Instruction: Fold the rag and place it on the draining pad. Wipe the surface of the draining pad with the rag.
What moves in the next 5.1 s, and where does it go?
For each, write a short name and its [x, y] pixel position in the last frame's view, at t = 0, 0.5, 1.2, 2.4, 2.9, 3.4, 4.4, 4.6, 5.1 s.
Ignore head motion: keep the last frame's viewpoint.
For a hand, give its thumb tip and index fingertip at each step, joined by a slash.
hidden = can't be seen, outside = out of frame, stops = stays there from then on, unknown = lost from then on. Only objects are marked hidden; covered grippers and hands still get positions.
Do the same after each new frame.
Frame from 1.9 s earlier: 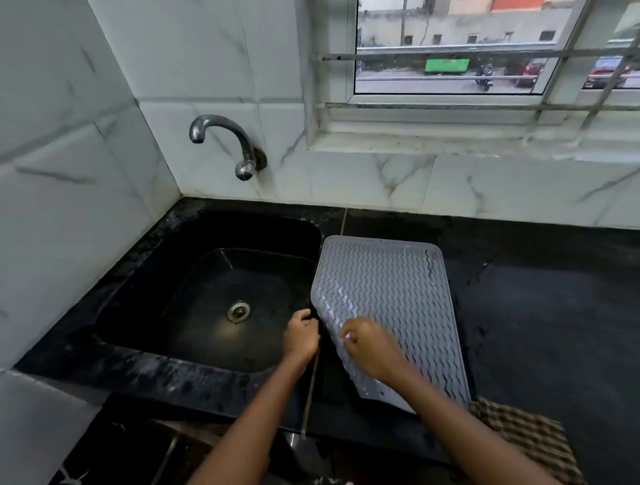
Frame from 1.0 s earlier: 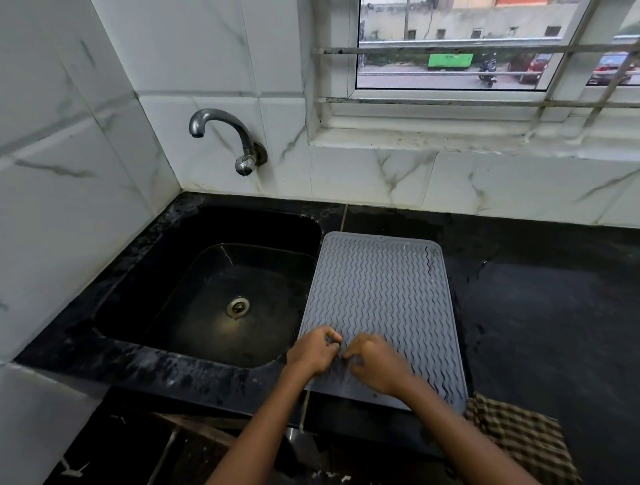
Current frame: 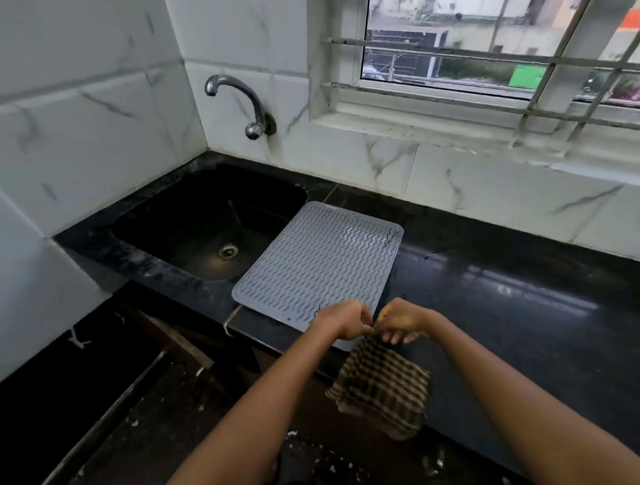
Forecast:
brown checkered rag: [382, 385] [435, 437] [391, 284] [313, 176] [329, 175] [352, 150] [362, 147] [362, 153] [395, 159]
left hand: [374, 329]/[367, 324] [392, 373]/[377, 349] [353, 247]/[343, 244] [341, 260]/[348, 252] [350, 220]/[358, 224] [354, 225]/[351, 209] stops
right hand: [371, 329]/[379, 336] [399, 387]/[415, 369] [375, 252]/[383, 251] [362, 248]/[363, 241] [358, 233]/[363, 247] [360, 221]/[373, 199] [387, 213]/[372, 205] [375, 225]/[365, 215] [427, 234]/[416, 214]

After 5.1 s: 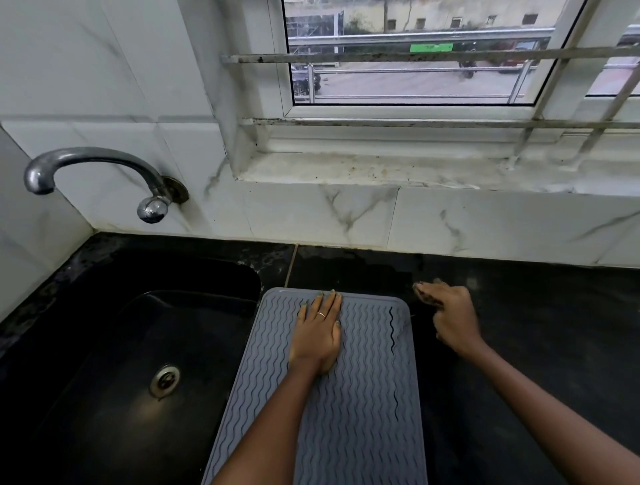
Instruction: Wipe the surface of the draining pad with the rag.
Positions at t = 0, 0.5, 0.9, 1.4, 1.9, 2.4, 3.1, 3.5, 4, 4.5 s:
brown checkered rag: [430, 294] [390, 305] [379, 343] [362, 290] [352, 315] [429, 294] [417, 343] [415, 310] [423, 414] [405, 326]
left hand: [337, 319]/[336, 290] [337, 320]/[335, 290] [338, 320]/[336, 291] [337, 319]/[335, 290] [331, 315]/[330, 291] [368, 336]/[379, 311] [387, 337]/[391, 310] [390, 335]/[393, 308] [387, 337]/[391, 309] [379, 362]/[375, 328]
right hand: [446, 313]/[421, 285] [393, 314]/[377, 305] [374, 373]/[349, 351] [362, 287]/[360, 273] [351, 318]/[346, 310] [437, 280]/[432, 259] [408, 358]/[399, 344] [415, 316]/[411, 300] [407, 442]/[400, 399] [403, 344]/[396, 332]

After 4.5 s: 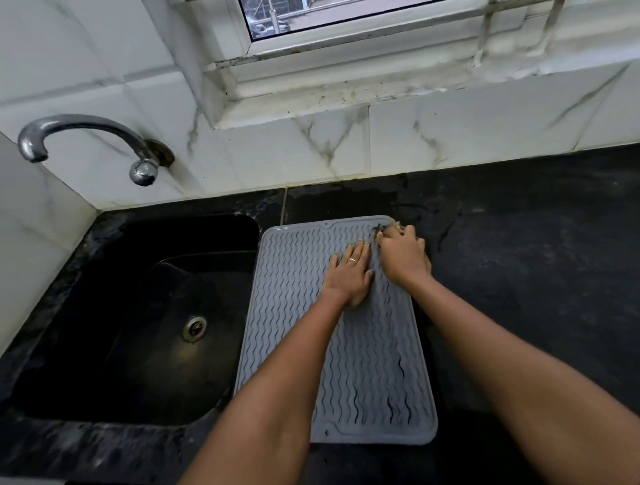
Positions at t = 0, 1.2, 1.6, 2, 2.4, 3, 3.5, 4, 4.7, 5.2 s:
brown checkered rag: [390, 232] [402, 407] [404, 325] [400, 316] [369, 292] [381, 373] [391, 415] [403, 406] [367, 274] [362, 209]
left hand: [371, 267]/[365, 241] [363, 285]/[357, 258] [368, 294]/[361, 264] [394, 350]/[380, 308] [368, 352]/[377, 340] [362, 357]/[362, 336] [354, 382]/[339, 346] [348, 363]/[342, 348] [328, 260]/[327, 244] [330, 248]/[326, 227]
right hand: [390, 247]/[384, 240] [406, 422]/[400, 413] [405, 355]/[396, 332] [407, 314]/[393, 318] [377, 303]/[374, 296] [382, 366]/[378, 371] [396, 433]/[391, 420] [405, 442]/[398, 421] [357, 300]/[350, 285] [347, 222]/[345, 219]

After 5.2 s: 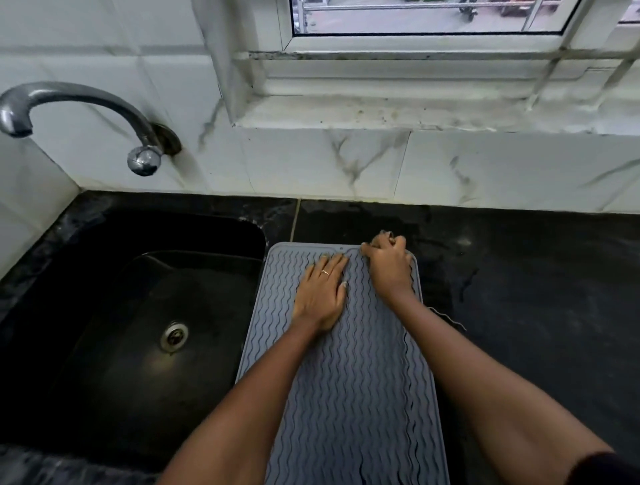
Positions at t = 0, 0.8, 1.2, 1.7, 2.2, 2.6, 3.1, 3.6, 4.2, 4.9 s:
brown checkered rag: [386, 241] [378, 313] [379, 297] [384, 346] [377, 318] [364, 332] [391, 452] [394, 424] [388, 449] [366, 397]
left hand: [345, 278]/[342, 253] [348, 280]/[352, 254] [349, 279]/[352, 254] [349, 280]/[351, 255] [341, 318]/[336, 288] [341, 333]/[336, 301] [340, 358]/[335, 323] [337, 390]/[334, 351] [344, 398]/[331, 355] [328, 361]/[330, 345]
right hand: [367, 253]/[365, 248] [373, 339]/[366, 310] [375, 300]/[372, 278] [364, 372]/[362, 360] [362, 337]/[358, 321] [371, 339]/[360, 326] [374, 483]/[367, 473] [382, 460]/[371, 434] [408, 460]/[387, 406] [389, 408]/[371, 372]

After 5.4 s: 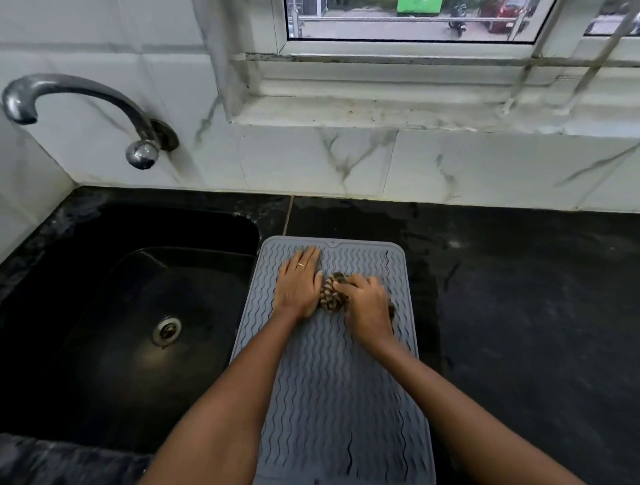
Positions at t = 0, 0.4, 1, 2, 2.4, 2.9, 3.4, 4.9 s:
brown checkered rag: [338, 293] [339, 246] [334, 341] [354, 275] [332, 309] [340, 293] [334, 440] outside
left hand: [319, 268]/[314, 245] [318, 267]/[314, 243] [318, 268]/[315, 244] [318, 271]/[314, 246] [312, 291]/[310, 264] [308, 314]/[306, 287] [307, 337]/[304, 305] [303, 372]/[298, 338]
right hand: [348, 294]/[336, 280] [350, 242]/[339, 238] [339, 361]/[326, 332] [350, 274]/[350, 273] [335, 319]/[334, 308] [339, 308]/[334, 280] [333, 449]/[324, 436] outside

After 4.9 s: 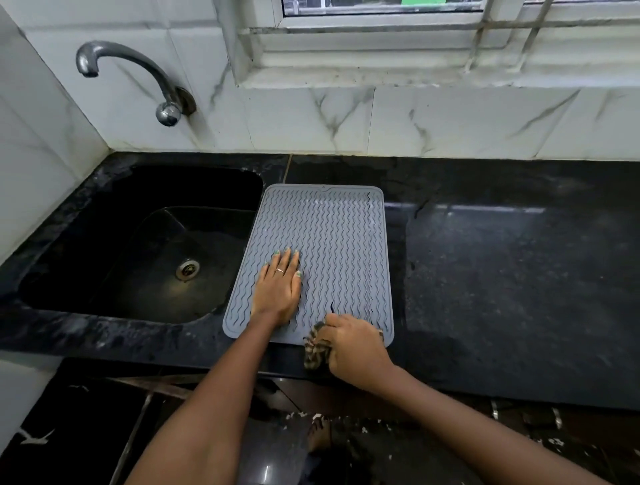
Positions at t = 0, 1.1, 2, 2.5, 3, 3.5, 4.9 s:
brown checkered rag: [322, 345] [337, 262] [345, 244] [321, 199] [315, 183] [327, 183] [322, 195]
left hand: [297, 271]/[293, 249] [295, 233]/[298, 231] [292, 196]/[290, 180] [288, 197]/[288, 179] [289, 196]/[288, 179] [290, 197]/[289, 180] [287, 206]/[285, 189]
right hand: [336, 347]/[324, 345] [375, 216]/[376, 203] [330, 242]/[328, 218] [310, 202]/[296, 193] [310, 189]/[301, 177] [316, 177]/[316, 169] [299, 196]/[298, 187]

